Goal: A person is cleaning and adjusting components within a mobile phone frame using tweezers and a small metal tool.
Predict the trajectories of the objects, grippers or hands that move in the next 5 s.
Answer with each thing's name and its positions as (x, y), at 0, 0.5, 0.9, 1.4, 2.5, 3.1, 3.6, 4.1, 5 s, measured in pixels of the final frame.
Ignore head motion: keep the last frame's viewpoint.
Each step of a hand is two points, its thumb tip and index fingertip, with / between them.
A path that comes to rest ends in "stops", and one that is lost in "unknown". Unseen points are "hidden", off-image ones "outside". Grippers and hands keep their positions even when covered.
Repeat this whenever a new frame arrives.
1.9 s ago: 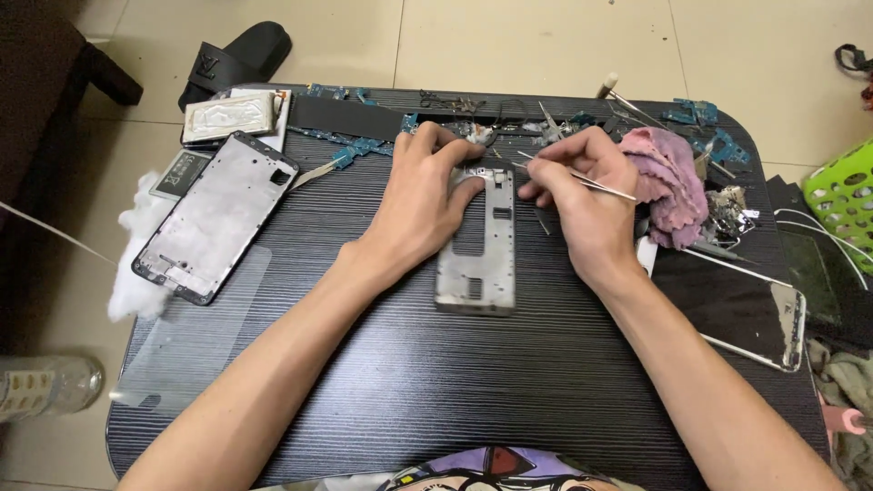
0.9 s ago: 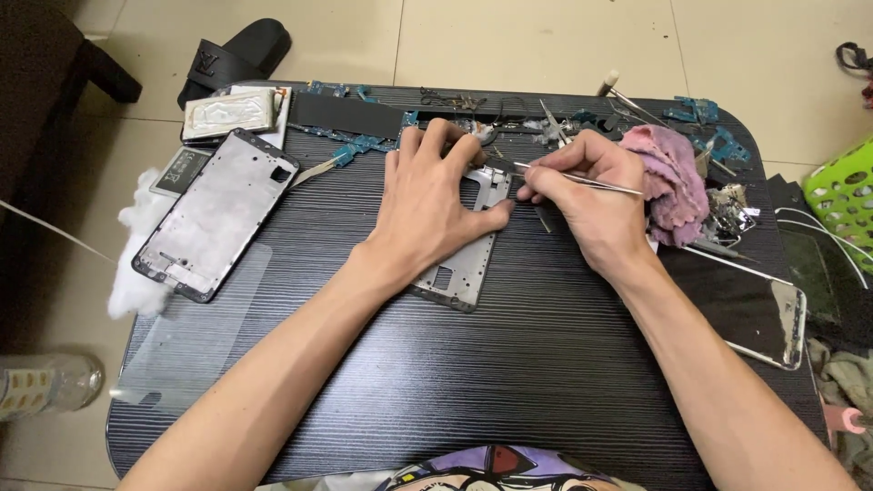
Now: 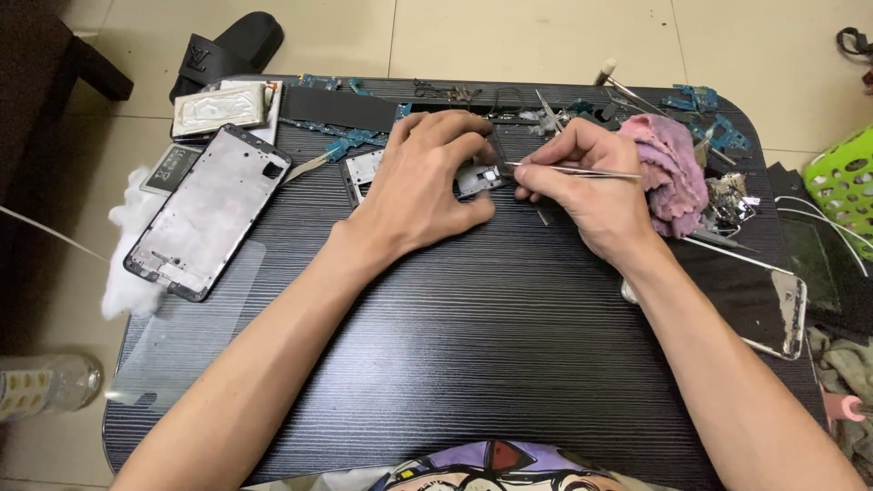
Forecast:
silver phone midframe with cutouts: (426, 172) (424, 172) (423, 171) (423, 170) (436, 227) (458, 241) (470, 243) (483, 245) (488, 242)
metal tweezers: (572, 170) (568, 178) (569, 178) (565, 191) (562, 189) (559, 175) hidden hidden hidden
small flat metal blade: (540, 214) (540, 214) (540, 214) (540, 214) (540, 214) hidden hidden (492, 194) (493, 188)
left hand: (486, 198)/(485, 171) (495, 188)/(483, 174) (499, 186)/(483, 173) (499, 187)/(483, 174) (494, 200)/(463, 175) (486, 185)/(443, 149) (485, 186)/(448, 162) (482, 197)/(449, 165) (487, 194)/(459, 167)
right hand: (519, 174)/(534, 163) (516, 182)/(530, 173) (514, 183)/(530, 175) (507, 184)/(523, 180) (580, 164)/(553, 170) (533, 195)/(565, 185) (549, 169)/(552, 176) (503, 174)/(500, 166) (502, 167)/(493, 167)

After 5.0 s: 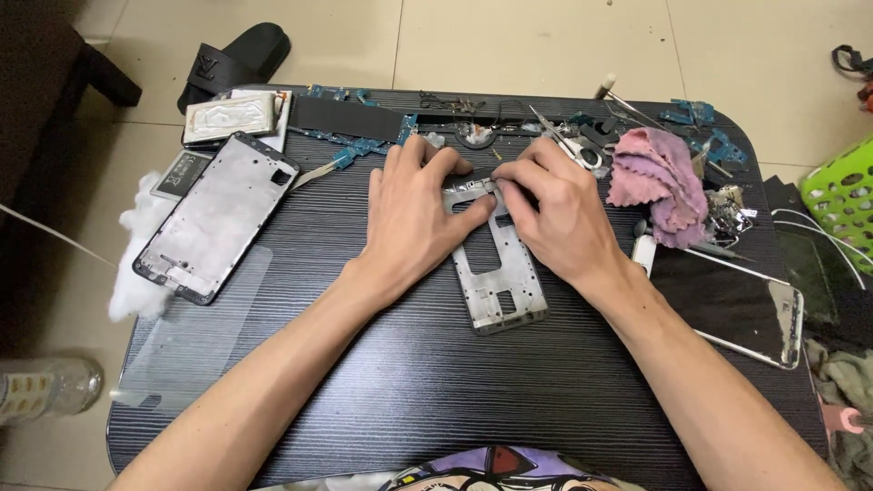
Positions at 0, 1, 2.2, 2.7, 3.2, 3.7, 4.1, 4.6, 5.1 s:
silver phone midframe with cutouts: (491, 250) (428, 211) (425, 193) stops
left hand: (491, 203)/(463, 176) (491, 221)/(475, 166) (494, 215)/(466, 142) stops
right hand: (506, 177)/(497, 177) (514, 193)/(498, 192) (508, 195)/(495, 196) (504, 200)/(493, 204) (508, 196)/(495, 196) (512, 185)/(501, 188) (513, 185)/(504, 189) (505, 196)/(494, 199) (513, 186)/(504, 191)

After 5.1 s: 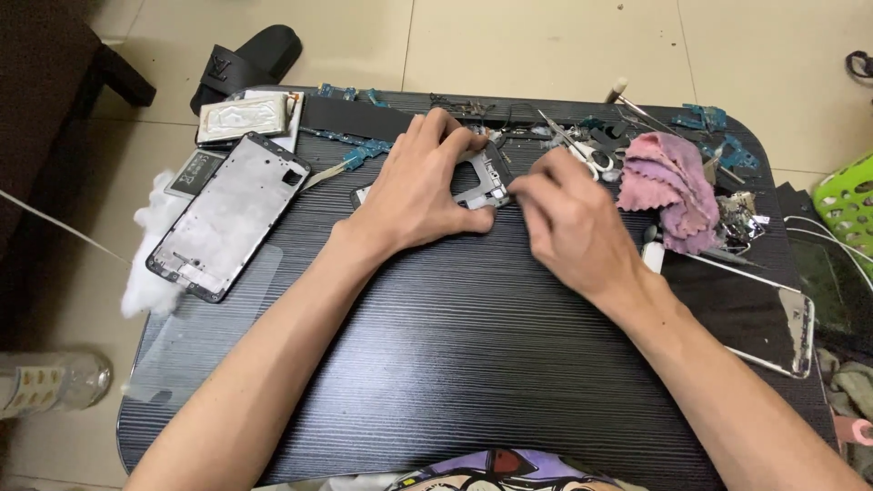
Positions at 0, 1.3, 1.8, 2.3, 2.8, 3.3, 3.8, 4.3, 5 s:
right hand: (524, 189)/(514, 193) (516, 199)/(505, 205) (522, 189)/(512, 193) (528, 179)/(518, 180) (523, 197)/(509, 196) (518, 194)/(508, 194) (513, 203)/(497, 204) (521, 199)/(509, 199) (522, 195)/(509, 194)

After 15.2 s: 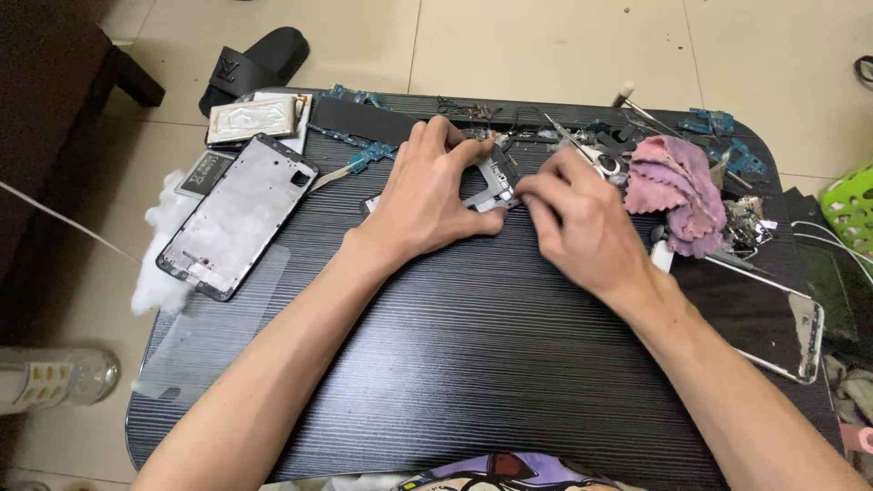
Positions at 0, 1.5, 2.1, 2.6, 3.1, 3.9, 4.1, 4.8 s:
metal tweezers: hidden hidden hidden (595, 179) hidden hidden hidden (570, 198)
left hand: (512, 219)/(487, 149) (512, 219)/(487, 154) (514, 216)/(486, 151) (513, 217)/(485, 150) (516, 217)/(485, 142) (526, 208)/(482, 147) stops
right hand: (531, 191)/(520, 191) (530, 200)/(513, 203) (569, 165)/(567, 159) (587, 174)/(592, 166) (557, 186)/(542, 177) (553, 193)/(537, 199) stops

